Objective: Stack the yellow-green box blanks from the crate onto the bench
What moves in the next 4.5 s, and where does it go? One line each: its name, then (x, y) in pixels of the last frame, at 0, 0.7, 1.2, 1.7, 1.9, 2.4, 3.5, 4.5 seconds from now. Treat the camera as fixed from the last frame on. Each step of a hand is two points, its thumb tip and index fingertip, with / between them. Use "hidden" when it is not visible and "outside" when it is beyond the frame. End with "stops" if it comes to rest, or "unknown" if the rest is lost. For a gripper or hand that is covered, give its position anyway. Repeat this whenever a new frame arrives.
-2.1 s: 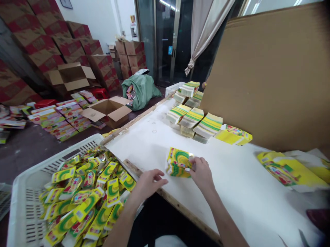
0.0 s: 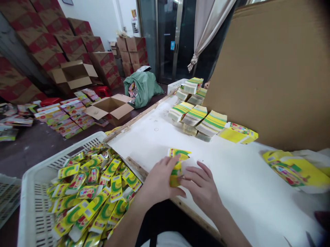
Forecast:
yellow-green box blank: (176, 172) (181, 178) (178, 172) (130, 166) hidden hidden hidden hidden
yellow-green box blank: (179, 154) (179, 154) (179, 154) (179, 154) (182, 157) (172, 167) (180, 165) (183, 179)
left hand: (184, 189)/(179, 156) (184, 186)/(184, 165) (179, 182)/(177, 164) (137, 172)/(130, 159) (143, 169)/(138, 159) (179, 168)/(182, 162) (167, 162)/(168, 153) (182, 186)/(181, 163)
right hand: (190, 180)/(181, 178) (183, 181)/(181, 162) (191, 179)/(182, 169) (192, 166)/(190, 157) (194, 164)/(190, 160) (186, 177)/(187, 177) (197, 171)/(190, 166) (188, 181)/(181, 166)

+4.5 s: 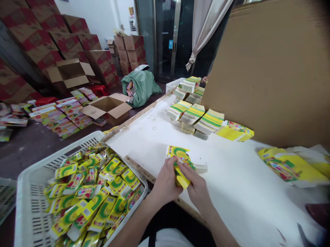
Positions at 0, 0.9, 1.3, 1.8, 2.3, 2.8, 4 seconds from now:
yellow-green box blank: (181, 175) (124, 163) hidden hidden hidden hidden hidden
yellow-green box blank: (178, 152) (178, 152) (183, 154) (168, 165) (174, 170) (175, 168) (182, 180)
left hand: (181, 182)/(179, 160) (135, 168)/(125, 156) (167, 177)/(166, 170) (171, 161)/(176, 159) (177, 170)/(182, 164) (170, 163)/(171, 160) (181, 191)/(184, 173)
right hand: (186, 178)/(179, 163) (190, 163)/(188, 154) (193, 165)/(191, 162) (179, 183)/(180, 177) (179, 183)/(180, 177) (182, 180)/(177, 171) (180, 180)/(181, 160)

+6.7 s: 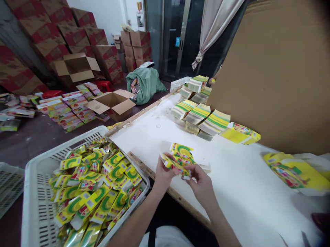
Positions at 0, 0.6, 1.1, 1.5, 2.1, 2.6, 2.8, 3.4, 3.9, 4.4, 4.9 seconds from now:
yellow-green box blank: (176, 165) (179, 172) (180, 168) (186, 183) (177, 175) (179, 172) (144, 164) (134, 175) stops
yellow-green box blank: (182, 151) (182, 151) (182, 151) (182, 151) (182, 151) (182, 151) (182, 151) (184, 153) (176, 164) (172, 163) (181, 163)
left hand: (180, 169)/(172, 158) (183, 191)/(182, 161) (182, 184)/(174, 164) (186, 196)/(187, 173) (175, 183)/(175, 168) (175, 180)/(176, 166) (146, 173)/(142, 162) (175, 176)/(174, 168) (181, 164)/(183, 161) (174, 157)/(174, 158) (170, 158)/(172, 154)
right hand: (184, 178)/(185, 170) (190, 176)/(183, 173) (191, 171)/(192, 162) (185, 175)/(181, 164) (187, 180)/(178, 169) (182, 180)/(179, 169) (191, 166)/(189, 152) (192, 162)/(194, 155) (182, 176)/(188, 171) (180, 180)/(182, 170) (196, 171)/(190, 168)

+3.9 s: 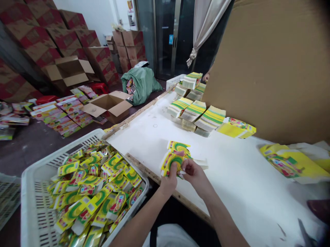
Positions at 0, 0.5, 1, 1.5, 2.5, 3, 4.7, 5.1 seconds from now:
yellow-green box blank: (173, 163) (169, 162) (178, 161) (185, 170) (177, 168) (133, 167) hidden hidden
yellow-green box blank: (179, 147) (179, 147) (179, 147) (179, 147) (179, 147) (179, 147) (168, 161) (170, 160)
left hand: (178, 162)/(180, 159) (170, 155)/(171, 156) (167, 157)/(168, 153) (186, 183)/(184, 159) (180, 179)/(176, 161) (140, 174)/(136, 162) (164, 153)/(172, 153) (162, 155)/(166, 153)
right hand: (179, 174)/(185, 169) (177, 178)/(180, 168) (193, 168)/(187, 165) (189, 168)/(196, 151) (188, 176)/(177, 169) (190, 159)/(188, 147) (176, 182)/(177, 156) (174, 170)/(173, 160)

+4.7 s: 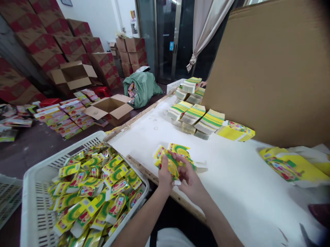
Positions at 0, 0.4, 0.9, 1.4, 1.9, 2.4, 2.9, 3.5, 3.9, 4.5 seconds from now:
yellow-green box blank: (168, 162) (171, 161) (148, 160) (156, 164) (162, 175) (157, 175) (157, 169) (155, 170) (131, 175) (116, 175)
left hand: (165, 154)/(172, 155) (162, 156)/(167, 155) (133, 166)/(132, 154) (156, 188)/(147, 168) (163, 188)/(156, 165) (161, 183)/(159, 167) (154, 180)/(150, 166) (154, 181)/(150, 167) (129, 185)/(125, 172) (181, 175)/(181, 147)
right hand: (176, 182)/(177, 157) (174, 171)/(173, 161) (162, 163)/(154, 159) unknown

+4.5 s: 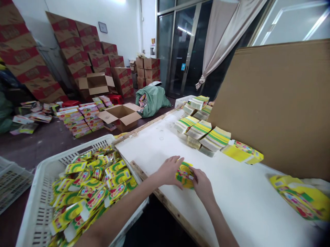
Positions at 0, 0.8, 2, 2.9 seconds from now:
yellow-green box blank: (186, 169) (187, 171) (168, 196) (172, 205)
left hand: (182, 188)/(185, 160) (189, 184)/(188, 159) (167, 195)/(172, 184) (166, 199)/(172, 189)
right hand: (196, 179)/(188, 168) (194, 178)/(193, 168) (176, 206)/(179, 197) (179, 214)/(182, 205)

